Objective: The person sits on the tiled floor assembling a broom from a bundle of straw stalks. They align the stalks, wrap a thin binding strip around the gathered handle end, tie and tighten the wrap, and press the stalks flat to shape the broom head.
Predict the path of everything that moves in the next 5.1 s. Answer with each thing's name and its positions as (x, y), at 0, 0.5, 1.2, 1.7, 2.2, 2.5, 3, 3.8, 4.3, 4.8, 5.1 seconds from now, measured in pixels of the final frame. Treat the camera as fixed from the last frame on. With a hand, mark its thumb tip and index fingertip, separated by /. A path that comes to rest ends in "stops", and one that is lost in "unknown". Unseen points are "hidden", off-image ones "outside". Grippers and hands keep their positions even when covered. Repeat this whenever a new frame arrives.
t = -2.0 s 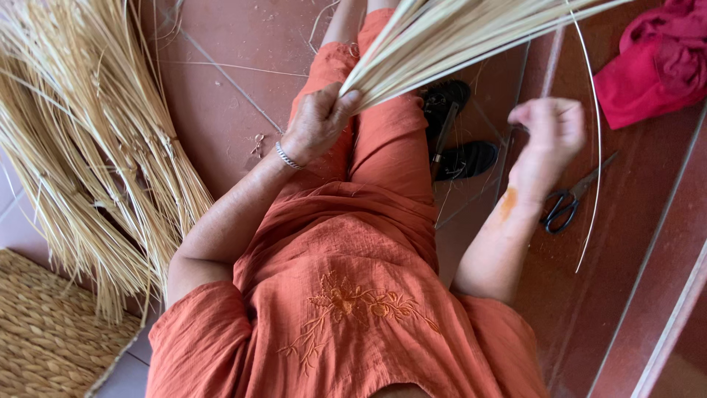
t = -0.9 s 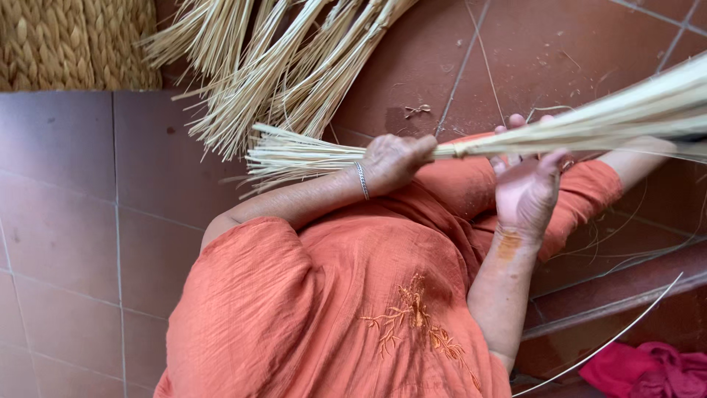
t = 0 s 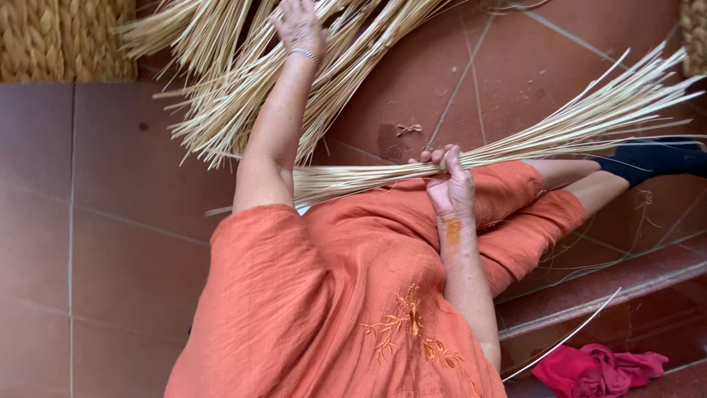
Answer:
long tied straw bundle: (442, 165) (438, 159) (440, 167) (481, 148) (481, 138) (485, 136) (491, 122) (464, 152) (474, 152) (450, 169) (451, 170)
thin tied straw bundle: hidden (295, 20) (458, 130) (488, 140) (493, 129) (495, 129) (501, 116) (484, 139) (493, 143) (470, 158) (470, 159)
left hand: (329, 34)/outside (324, 25)/outside (426, 139)/(425, 130) (477, 146)/(483, 133) (498, 139)/(493, 127) (502, 138)/(499, 124) (513, 127)/(512, 117) (452, 142)/(454, 133) (445, 174)/(464, 132) (409, 120)/(400, 108) (363, 97)/(351, 68)
right hand: (458, 148)/(448, 149) (448, 153)/(444, 142) (447, 163)/(446, 150) (492, 150)/(486, 134) (516, 141)/(502, 124) (520, 138)/(506, 123) (528, 124)/(517, 113) (473, 152)/(482, 134) (479, 152)/(485, 138) (464, 164)/(459, 156) (461, 166)/(455, 160)

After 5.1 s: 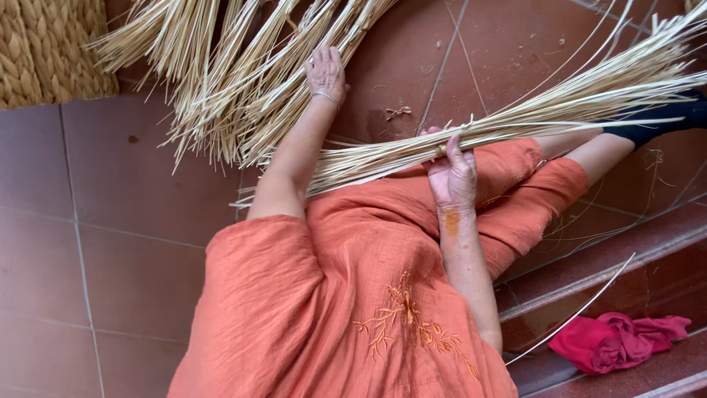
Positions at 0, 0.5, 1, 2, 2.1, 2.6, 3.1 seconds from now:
long tied straw bundle: (447, 144) (447, 145) (447, 151) (442, 151) (442, 153) (441, 151) (415, 132)
thin tied straw bundle: (466, 129) (468, 130) (469, 135) (464, 136) (464, 137) (463, 137) (426, 119)
tied straw bundle: (351, 31) (345, 26) (343, 24) (310, 19) (300, 11) (161, 29) (200, 22)
left hand: (350, 76)/(334, 46) (333, 41)/(336, 31) (345, 36)/(356, 50) (333, 21)/(321, 21) (326, 18)/(311, 6) outside (331, 25)/(298, 0)
right hand: (457, 138)/(451, 132) (459, 139)/(454, 132) (459, 146)/(450, 140) (452, 147)/(446, 141) (451, 150)/(445, 142) (449, 148)/(443, 139) (416, 129)/(414, 125)

